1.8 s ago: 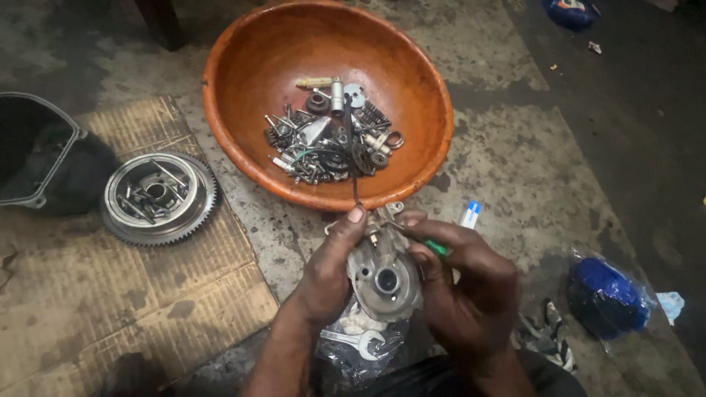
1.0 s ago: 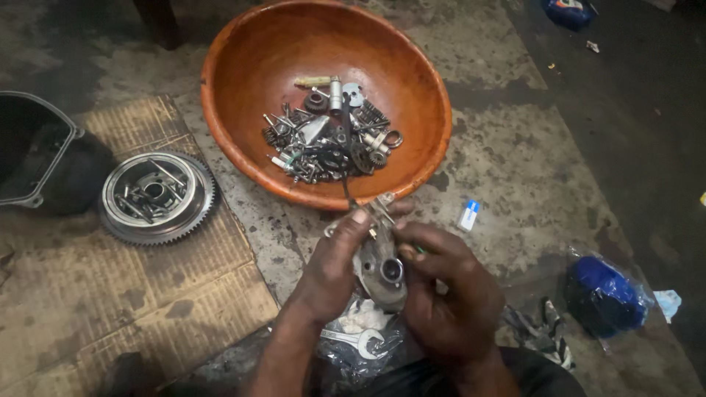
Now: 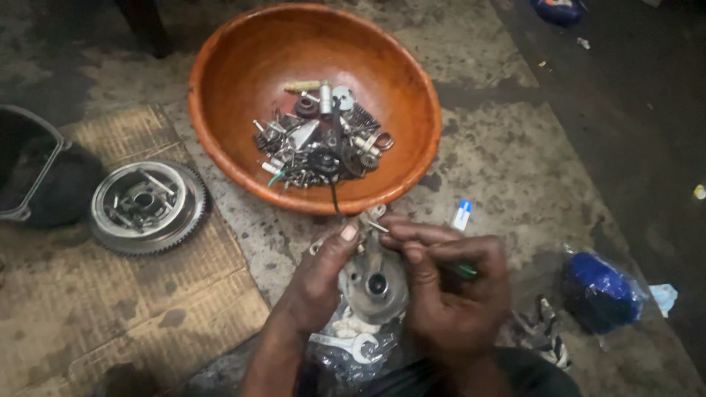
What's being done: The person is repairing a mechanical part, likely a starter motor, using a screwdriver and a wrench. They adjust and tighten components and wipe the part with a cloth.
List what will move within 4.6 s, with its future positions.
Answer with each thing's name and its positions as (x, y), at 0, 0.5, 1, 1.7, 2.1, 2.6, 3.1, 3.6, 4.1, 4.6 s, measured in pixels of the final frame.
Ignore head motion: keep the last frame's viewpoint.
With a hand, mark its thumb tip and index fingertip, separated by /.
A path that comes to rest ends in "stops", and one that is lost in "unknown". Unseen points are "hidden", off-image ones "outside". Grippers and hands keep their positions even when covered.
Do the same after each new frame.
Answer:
small cast metal housing with wire: (372, 272) (371, 266) (374, 275) (383, 281) (392, 276) (407, 289) (375, 253) (318, 242) (395, 274) (351, 256)
green-handled screwdriver: (447, 262) (449, 256) (450, 261) (444, 262) (493, 224) (488, 222) (486, 212) hidden hidden hidden
grey wiping cloth: hidden hidden hidden (330, 249) (330, 249) (330, 249) (330, 249) (369, 250) (425, 211) (389, 232)
left hand: (346, 231)/(385, 227) (339, 223)/(395, 220) (345, 229)/(394, 224) (372, 241)/(405, 234) (367, 237)/(411, 219) (395, 254)/(414, 226) (386, 231)/(376, 199) (248, 196)/(308, 182) (376, 237)/(392, 256) (321, 225)/(352, 227)
right hand: (412, 247)/(435, 248) (422, 244)/(440, 241) (414, 247)/(434, 250) (409, 246)/(430, 252) (486, 218)/(521, 198) (476, 213)/(511, 193) (478, 207)/(503, 181) (374, 269)/(385, 242) (413, 201)/(417, 194) (360, 247)/(362, 246)

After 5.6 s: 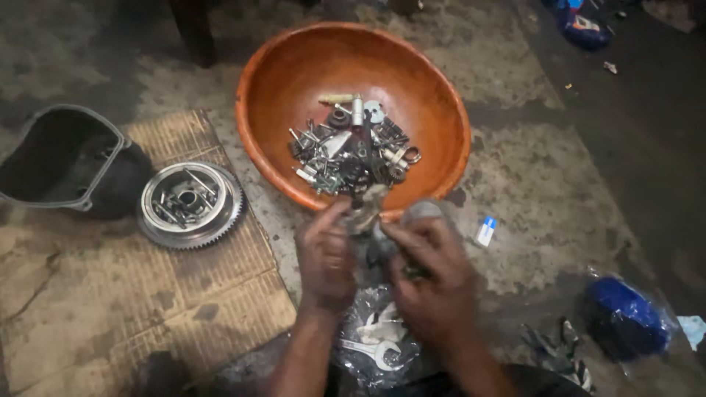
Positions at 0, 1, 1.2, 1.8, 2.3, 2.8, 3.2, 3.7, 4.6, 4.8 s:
small cast metal housing with wire: (365, 223) (340, 235) (353, 238) (319, 214) (335, 222) stops
green-handled screwdriver: (413, 270) (428, 257) (408, 273) (407, 288) (398, 279) (391, 287) (399, 279) (394, 282) (388, 292) (393, 276)
grey wiping cloth: (417, 219) (369, 276) (369, 276) (369, 276) (369, 276) hidden hidden hidden hidden hidden
left hand: (336, 239)/(362, 209) (264, 221)/(328, 193) (274, 224)/(364, 202) (273, 213)/(305, 189) (294, 216)/(319, 189) (297, 213)/(327, 187) stops
right hand: (400, 251)/(393, 226) (393, 264)/(390, 233) (374, 265)/(375, 269) (422, 255)/(400, 256) (378, 268)/(368, 247) (374, 274)/(363, 257) (379, 271)/(368, 255) (379, 273)/(369, 254) (374, 280)/(362, 262) (381, 271)/(374, 256)

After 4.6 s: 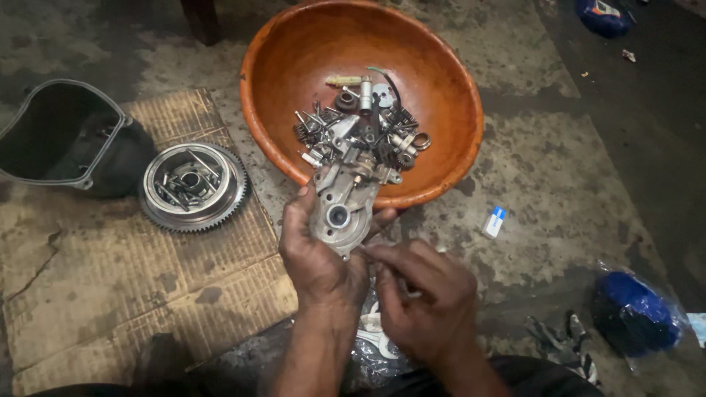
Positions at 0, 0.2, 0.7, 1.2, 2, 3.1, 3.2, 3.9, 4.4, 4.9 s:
green-handled screwdriver: (399, 278) (406, 262) (407, 263) (402, 269) (398, 276) (400, 271) (401, 270) (406, 270) (409, 268) hidden
right hand: (385, 265)/(373, 246) (393, 256)/(386, 240) (392, 258)/(380, 241) (388, 260)/(379, 241) (388, 265)/(378, 245) (387, 260)/(377, 240) (388, 260)/(378, 241) (385, 263)/(375, 245) (389, 255)/(380, 240) (390, 261)/(378, 245)

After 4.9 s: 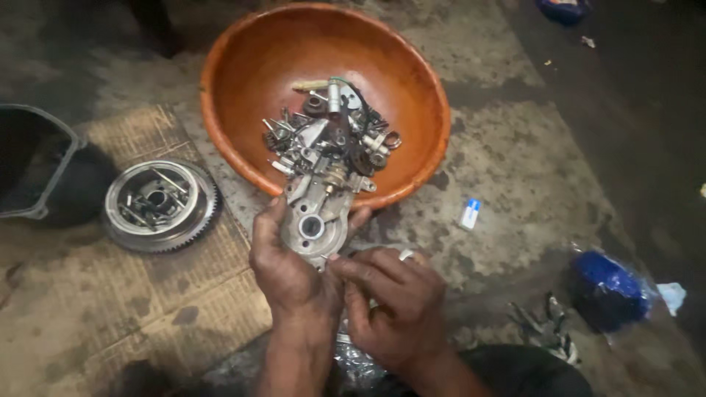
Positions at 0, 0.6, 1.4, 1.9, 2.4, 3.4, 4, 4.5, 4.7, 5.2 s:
small cast metal housing with wire: (320, 214) (325, 217) (325, 223) (306, 221) (296, 213) (331, 222) (336, 225) (354, 229) (350, 225) (355, 232)
left hand: (274, 206)/(306, 177) (282, 209)/(316, 180) (264, 219)/(329, 178) (281, 236)/(305, 229) (264, 233)/(294, 227) (253, 219)/(327, 180) (260, 204)/(336, 186) (282, 202)/(350, 190) (281, 198)/(351, 189) (268, 201)/(369, 200)
right hand: (361, 267)/(347, 252) (374, 265)/(362, 255) (416, 232)/(400, 198) (365, 268)/(348, 244) (358, 271)/(344, 253) (394, 270)/(394, 242) (389, 264)/(409, 264) (372, 283)/(377, 288) (386, 288)/(379, 297) (374, 289)/(383, 297)

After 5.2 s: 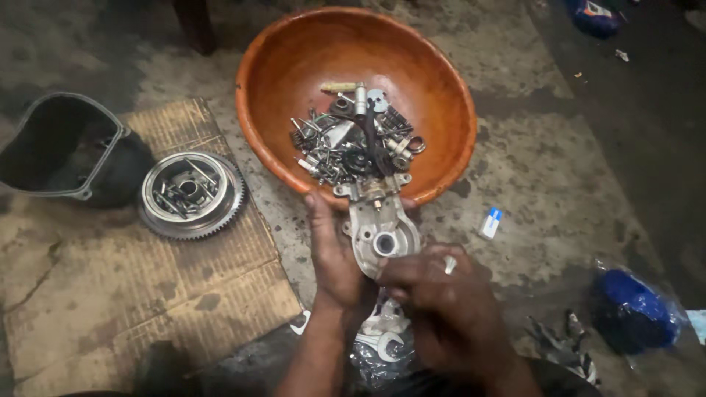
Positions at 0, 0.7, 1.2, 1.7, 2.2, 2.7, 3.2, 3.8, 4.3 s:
small cast metal housing with wire: (381, 229) (430, 259) (421, 254) (421, 252) (418, 252) (416, 255) (409, 251) (373, 236) (362, 264)
green-handled screwdriver: hidden (494, 232) (467, 246) (479, 248) (473, 247) (469, 247) (515, 244) (484, 239) (465, 236)
left hand: (301, 196)/(396, 199) (391, 230)/(429, 224) (383, 238)/(422, 227) (381, 235)/(421, 232) (377, 238)/(411, 231) (375, 236)/(418, 223) (364, 229)/(400, 211) (320, 223)/(357, 192) (311, 222)/(378, 211)
right hand: (399, 283)/(410, 291) (482, 225)/(525, 207) (451, 241)/(488, 228) (472, 243)/(505, 233) (462, 239)/(491, 230) (458, 247)/(485, 230) (527, 223)/(541, 208) (389, 284)/(398, 250) (474, 223)/(456, 210)

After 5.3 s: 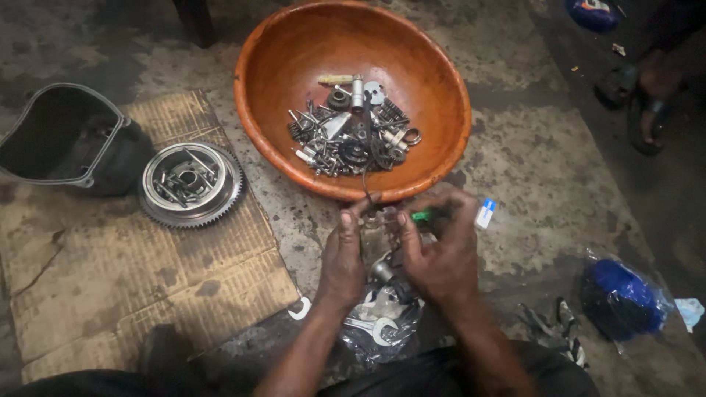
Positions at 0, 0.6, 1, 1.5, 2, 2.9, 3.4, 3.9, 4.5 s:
small cast metal housing with wire: (377, 240) (356, 239) (354, 229) (330, 219) (378, 149) (390, 170) stops
green-handled screwdriver: (419, 216) (415, 212) (422, 214) (386, 250) (386, 265) (404, 257) hidden hidden (402, 226)
grey wiping cloth: (402, 278) (402, 278) (389, 233) (372, 237) (379, 262) (386, 258) (383, 260) (380, 261) (395, 237)
large grey metal engine cover: (71, 139) (71, 139) (71, 139) (71, 139) (71, 139) (100, 114) (365, 256) (299, 255) (173, 169)
left hand: (342, 209)/(377, 194) (346, 207)/(354, 221) (334, 201)/(352, 208) (284, 198)/(328, 180) (377, 142)/(364, 109) (69, 115)/(58, 115) (309, 221)/(329, 234) (243, 193)/(263, 200) (70, 152)/(118, 126)
right hand: (402, 219)/(431, 197) (398, 229)/(402, 217) (399, 229)/(403, 213) (371, 253)/(364, 232) (381, 291)/(381, 248) (409, 277)/(401, 249) (425, 243)/(405, 206) (392, 232)/(383, 219) (395, 248)/(402, 222)

